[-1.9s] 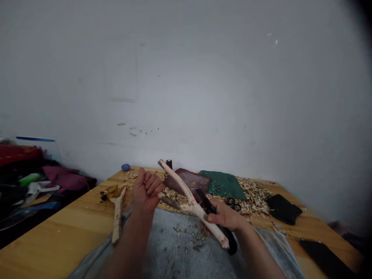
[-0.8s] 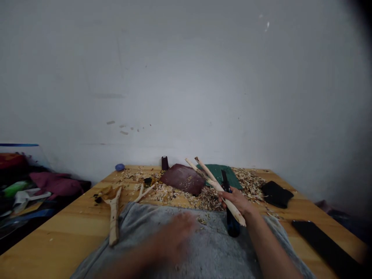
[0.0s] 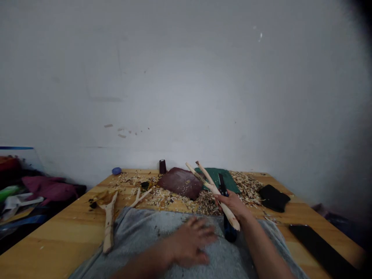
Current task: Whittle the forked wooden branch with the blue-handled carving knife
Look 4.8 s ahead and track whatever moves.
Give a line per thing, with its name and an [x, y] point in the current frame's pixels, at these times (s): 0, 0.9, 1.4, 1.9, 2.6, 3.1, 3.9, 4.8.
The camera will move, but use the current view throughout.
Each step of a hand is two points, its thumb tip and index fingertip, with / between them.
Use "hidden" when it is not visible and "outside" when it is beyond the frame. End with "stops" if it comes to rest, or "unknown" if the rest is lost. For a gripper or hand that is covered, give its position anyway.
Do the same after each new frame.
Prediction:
forked wooden branch with bark patch: [217, 194] [215, 195] [212, 193] [175, 208] [186, 224] [189, 227] [176, 216] [184, 221]
blue-handled carving knife: [227, 207] [225, 208] [223, 206] [209, 204] [202, 210] [203, 209] [210, 208] [202, 204]
left hand: [210, 267]/[220, 243] [158, 209]/[167, 196] [187, 204]/[189, 195] [176, 195]/[179, 201] [194, 228]/[192, 212] [197, 231]/[196, 218] [184, 214]/[181, 211] [193, 223]/[191, 214]
right hand: [214, 196]/[217, 197] [213, 196]/[216, 199] [212, 196]/[213, 198] [201, 201]/[198, 195] [197, 207]/[193, 204] [195, 212]/[193, 198] [214, 190]/[205, 188] [197, 205]/[191, 198]

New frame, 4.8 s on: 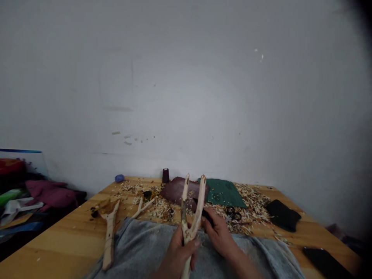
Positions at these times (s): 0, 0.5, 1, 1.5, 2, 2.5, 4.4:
forked wooden branch with bark patch: [189, 236] [196, 240] [199, 237] [201, 235] [199, 235] [202, 238] [190, 227]
blue-handled carving knife: [208, 218] [209, 219] [218, 222] [219, 224] [215, 228] [212, 222] [228, 215]
left hand: [199, 238]/[196, 228] [205, 246]/[204, 240] unknown
right hand: [204, 218]/[197, 211] [204, 225]/[196, 214] [209, 220]/[201, 208] [209, 219]/[202, 210] [207, 222]/[202, 219] [207, 223]/[199, 212] [222, 208]/[218, 203]

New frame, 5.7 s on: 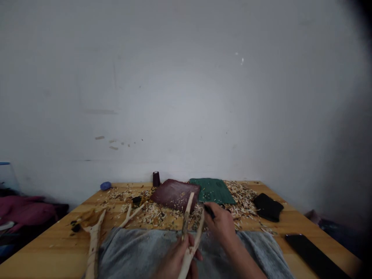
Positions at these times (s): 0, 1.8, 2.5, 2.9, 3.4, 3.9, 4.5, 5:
forked wooden branch with bark patch: [191, 250] [185, 241] [181, 240] [188, 244] [185, 241] [183, 239] [181, 237] [180, 240]
blue-handled carving knife: [214, 217] [229, 221] [206, 227] [227, 223] [206, 227] [207, 224] [219, 222] [208, 226]
left hand: [188, 234]/[194, 247] [195, 244]/[190, 252] [190, 247]/[188, 254] [193, 253]/[190, 260] unknown
right hand: [207, 211]/[203, 209] [215, 213]/[212, 210] [199, 225]/[193, 221] [213, 214]/[208, 209] [200, 224]/[193, 220] [199, 220]/[194, 216] [208, 217]/[203, 210] [202, 223]/[195, 219]

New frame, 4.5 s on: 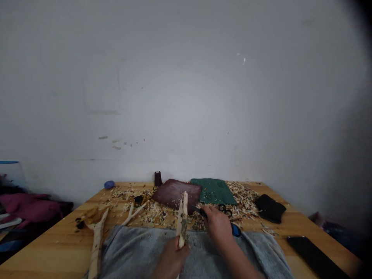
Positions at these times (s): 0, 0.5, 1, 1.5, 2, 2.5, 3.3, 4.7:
blue-handled carving knife: [220, 222] [209, 226] [232, 222] [208, 225] [210, 224] [213, 222] [210, 222] [210, 223]
right hand: [209, 217]/[204, 210] [203, 223]/[196, 219] [219, 212]/[215, 209] [202, 223]/[197, 220] [205, 218]/[200, 214] stops

